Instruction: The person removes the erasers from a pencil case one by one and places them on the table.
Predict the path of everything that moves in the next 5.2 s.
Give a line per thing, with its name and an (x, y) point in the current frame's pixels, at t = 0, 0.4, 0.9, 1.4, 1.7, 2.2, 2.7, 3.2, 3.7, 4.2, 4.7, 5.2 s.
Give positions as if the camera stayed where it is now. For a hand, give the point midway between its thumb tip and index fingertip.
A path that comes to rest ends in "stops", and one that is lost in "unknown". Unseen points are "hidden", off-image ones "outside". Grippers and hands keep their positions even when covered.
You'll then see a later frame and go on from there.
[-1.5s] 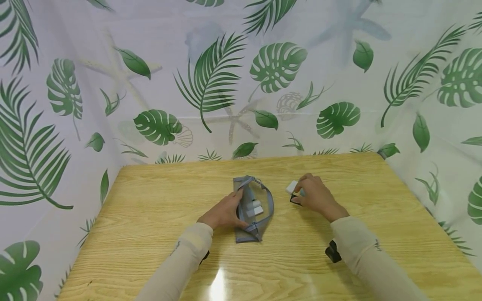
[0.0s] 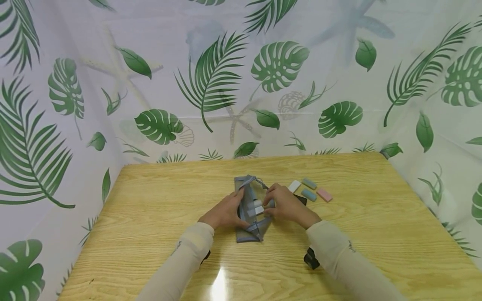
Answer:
white rectangular eraser: (258, 211) (258, 211) (258, 211) (258, 211) (257, 211) (258, 212) (258, 212) (258, 211) (260, 210) (264, 208) (270, 205) (277, 200)
right hand: (269, 204) (268, 206) (268, 206) (268, 206) (268, 207) (268, 207) (268, 207) (268, 207) (270, 205) (276, 203) (281, 200) (287, 197)

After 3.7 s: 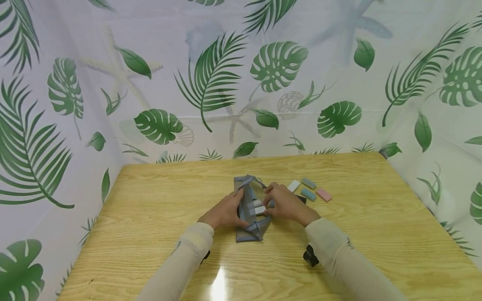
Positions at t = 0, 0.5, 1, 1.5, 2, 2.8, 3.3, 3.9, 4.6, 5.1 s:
white rectangular eraser: (259, 210) (264, 208) (270, 204) (276, 200) (285, 196) (302, 196) (309, 198) (314, 201) (317, 204) (319, 205)
right hand: (269, 205) (275, 203) (281, 200) (286, 197) (295, 193) (311, 193) (317, 195) (322, 198) (325, 201) (326, 203)

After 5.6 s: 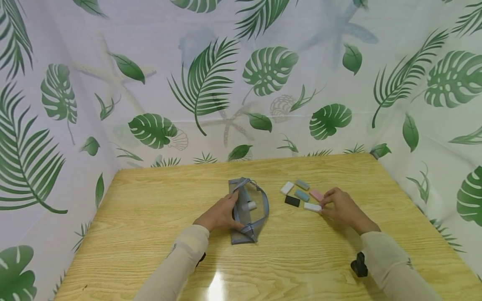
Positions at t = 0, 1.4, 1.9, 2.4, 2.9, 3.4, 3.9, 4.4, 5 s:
right hand: (319, 205) (319, 204) (312, 196) (297, 194) (284, 194) (272, 197) (265, 200) (263, 202) (260, 201)

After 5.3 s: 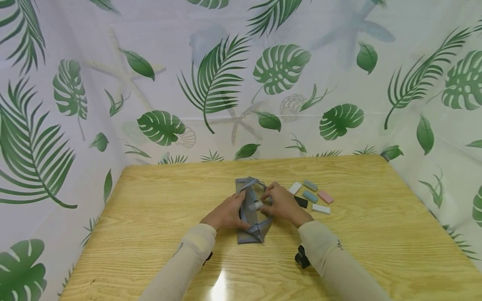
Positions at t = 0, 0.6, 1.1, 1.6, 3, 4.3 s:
off-white eraser: (257, 206) (257, 205) (258, 206) (258, 206) (275, 198) (296, 207)
right hand: (267, 200) (266, 201) (267, 201) (268, 201) (285, 194) (305, 204)

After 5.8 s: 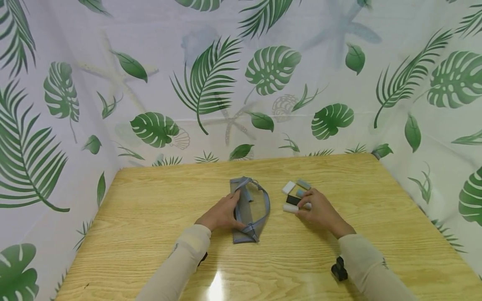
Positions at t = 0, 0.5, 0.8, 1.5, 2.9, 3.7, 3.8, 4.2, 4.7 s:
right hand: (300, 206) (300, 206) (296, 202) (270, 200) (258, 196) stops

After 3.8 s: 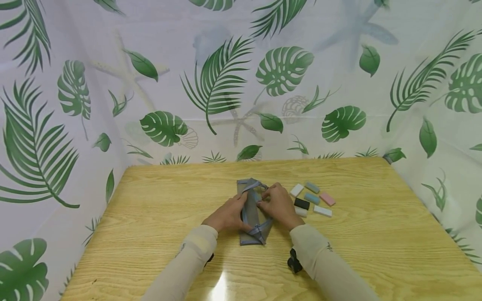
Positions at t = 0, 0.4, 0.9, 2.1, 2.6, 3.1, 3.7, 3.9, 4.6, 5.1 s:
blue-green eraser: (257, 196) (257, 196) (259, 196) (264, 201) (282, 196) (304, 203) (318, 213) (317, 217) stops
right hand: (266, 198) (265, 197) (266, 196) (275, 199) (292, 197) (312, 202) (327, 213) (326, 216) (327, 221) (327, 220)

